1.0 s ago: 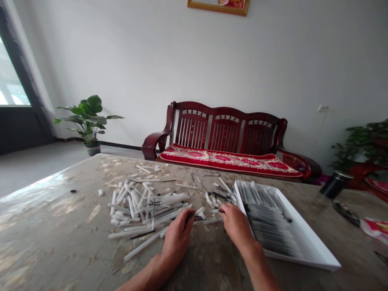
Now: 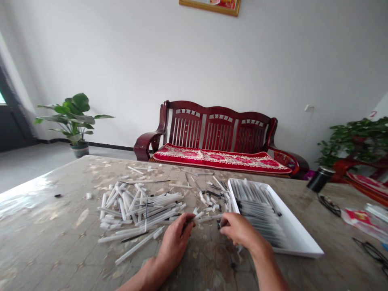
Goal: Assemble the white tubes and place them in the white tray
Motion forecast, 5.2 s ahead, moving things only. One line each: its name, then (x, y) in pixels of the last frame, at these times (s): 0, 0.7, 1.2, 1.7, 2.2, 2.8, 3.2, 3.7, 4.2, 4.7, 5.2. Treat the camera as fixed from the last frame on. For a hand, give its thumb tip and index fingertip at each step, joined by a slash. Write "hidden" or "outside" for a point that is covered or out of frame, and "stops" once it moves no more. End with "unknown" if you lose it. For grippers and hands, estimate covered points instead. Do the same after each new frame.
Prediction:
small black pen tip: hidden hidden hidden hidden hidden (216, 213) (210, 210) (204, 210) (203, 210) hidden hidden
left hand: (193, 223)/(196, 220) (238, 253)/(240, 265) (211, 200)/(213, 207) (185, 206)/(185, 210) (187, 213)/(191, 212) (188, 213)/(192, 212) (189, 215)/(194, 213) (190, 217)/(196, 213) (190, 217)/(196, 214) (192, 217)/(197, 215) (193, 220)/(196, 217)
right hand: (225, 233)/(221, 231) (229, 201)/(226, 197) (226, 203)/(219, 195) (223, 207)/(214, 203) (221, 209)/(216, 208) (217, 215)/(215, 214) (210, 213)/(208, 214) (203, 211)/(202, 210) (202, 210)/(201, 210) (203, 206)/(202, 216) (204, 215)/(204, 224)

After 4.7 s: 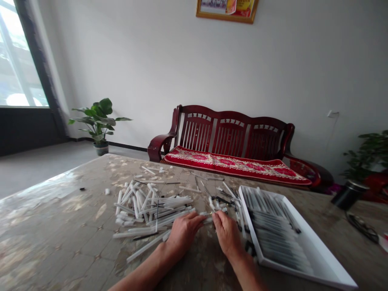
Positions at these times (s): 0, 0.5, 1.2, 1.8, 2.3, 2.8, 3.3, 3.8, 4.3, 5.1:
translucent white pen tube: (205, 217) (205, 218) (205, 218) (204, 218) (204, 221) (187, 202) (182, 202) (185, 205) (190, 208) (270, 203)
left hand: (201, 222)/(206, 220) (202, 225)/(205, 223) (203, 228)/(207, 225) (202, 226)/(206, 224) (204, 232)/(207, 232) (189, 205)/(192, 208) (188, 205)/(187, 205) (187, 203)/(184, 205) (189, 207)/(187, 207) (197, 213)/(193, 207)
right hand: (213, 212)/(212, 223) (214, 222)/(214, 231) (214, 219)/(214, 229) (212, 221)/(213, 230) (213, 217)/(214, 235) (217, 212)/(214, 210) (215, 206)/(210, 203) (208, 208)/(209, 207) (205, 213)/(207, 214) (272, 205)/(267, 206)

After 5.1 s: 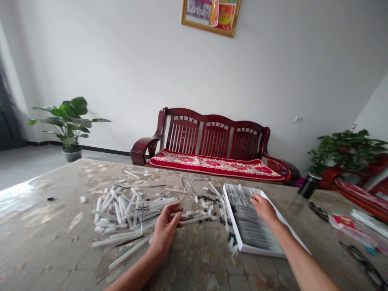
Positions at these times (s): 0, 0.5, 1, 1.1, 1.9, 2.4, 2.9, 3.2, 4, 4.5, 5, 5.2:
translucent white pen tube: (250, 198) (246, 206) hidden hidden hidden hidden hidden hidden hidden hidden hidden hidden
translucent white pen tube: (173, 226) (173, 226) (173, 226) (173, 226) (169, 219) (176, 217) (173, 216) (172, 212) (176, 219) (179, 216) stops
thin pen refill: hidden hidden hidden hidden hidden hidden hidden (206, 200) (190, 220) (184, 214) hidden hidden
left hand: (183, 212)/(179, 207) (186, 218)/(186, 219) (195, 241)/(194, 248) (192, 239)/(191, 247) (186, 222)/(187, 229) (180, 210)/(179, 216) (179, 208)/(178, 213) (178, 209)/(178, 213) (175, 208)/(172, 213) (181, 207)/(178, 215) (184, 209)/(180, 216) (184, 211)/(180, 214)
right hand: (251, 199)/(247, 201) (253, 205)/(249, 205) (207, 201)/(203, 201) (187, 205)/(182, 204) (182, 204)/(176, 202) (192, 216)/(185, 214) (214, 199)/(210, 199) (215, 200)/(209, 202) (196, 223)/(189, 223) (193, 209)/(189, 202) (206, 209)/(204, 208) (211, 219)/(210, 221)

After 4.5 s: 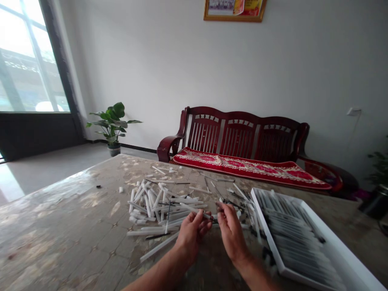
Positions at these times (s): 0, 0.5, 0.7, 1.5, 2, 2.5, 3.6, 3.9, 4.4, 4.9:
translucent white pen tube: (205, 218) (206, 217) (207, 218) (208, 219) (209, 220) (211, 218) (212, 223) (212, 224) (211, 224) (201, 210)
small black pen tip: hidden hidden (240, 225) (221, 222) (221, 223) (222, 222) hidden hidden hidden hidden
left hand: (207, 209)/(204, 216) (210, 211)/(205, 218) (209, 213)/(205, 216) (214, 217)/(209, 217) (215, 220)/(210, 219) (216, 220)/(212, 220) (218, 222)/(213, 223) (218, 223)/(213, 224) (219, 223)/(214, 224) (212, 215)/(212, 223)
right hand: (219, 213)/(215, 204) (234, 214)/(231, 212) (239, 226)/(237, 227) (223, 223)/(224, 222) (224, 226)/(223, 224) (223, 225)/(219, 220) (224, 222)/(222, 235) (224, 221)/(223, 236) (222, 222)/(222, 238) (264, 242)/(257, 244)

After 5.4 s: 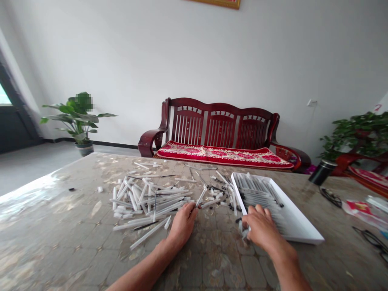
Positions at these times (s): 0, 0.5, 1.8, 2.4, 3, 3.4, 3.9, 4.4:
translucent white pen tube: (200, 198) (204, 206) (206, 211) (211, 212) (260, 194) hidden hidden hidden
translucent white pen tube: (209, 204) (209, 204) (209, 204) (209, 204) (209, 204) (209, 204) (193, 205) (186, 204)
left hand: (196, 209)/(201, 210) (200, 216)/(206, 212) (200, 213)/(204, 214) (201, 216)/(206, 214) (201, 214)/(201, 221) (201, 218)/(200, 227) (198, 209)/(200, 217) (198, 206)/(198, 213)
right hand: (252, 228)/(245, 231) (233, 214)/(230, 214) (221, 212)/(217, 211) (222, 214)/(216, 212) (270, 196)/(265, 196) (237, 193)/(232, 193) (212, 201)/(209, 201) (203, 200)/(199, 201)

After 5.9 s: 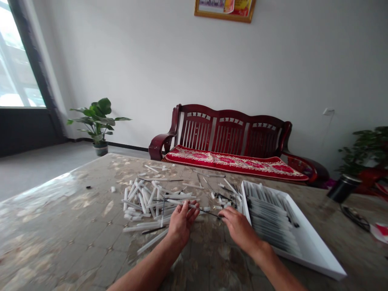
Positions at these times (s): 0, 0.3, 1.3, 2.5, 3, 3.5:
translucent white pen tube: (187, 205) (188, 205) (199, 209) (200, 210) stops
small black pen tip: hidden hidden (218, 207) (210, 212) (211, 212) hidden
left hand: (188, 202)/(188, 203) (190, 200)/(189, 203) (201, 205)/(199, 207) (204, 209)/(201, 208) (205, 209)/(202, 209) (209, 212)/(204, 212)
right hand: (225, 219)/(217, 218) (226, 219)/(217, 219) (219, 209)/(216, 208) (210, 212)/(211, 213) (211, 213)/(211, 214) (215, 211)/(212, 221)

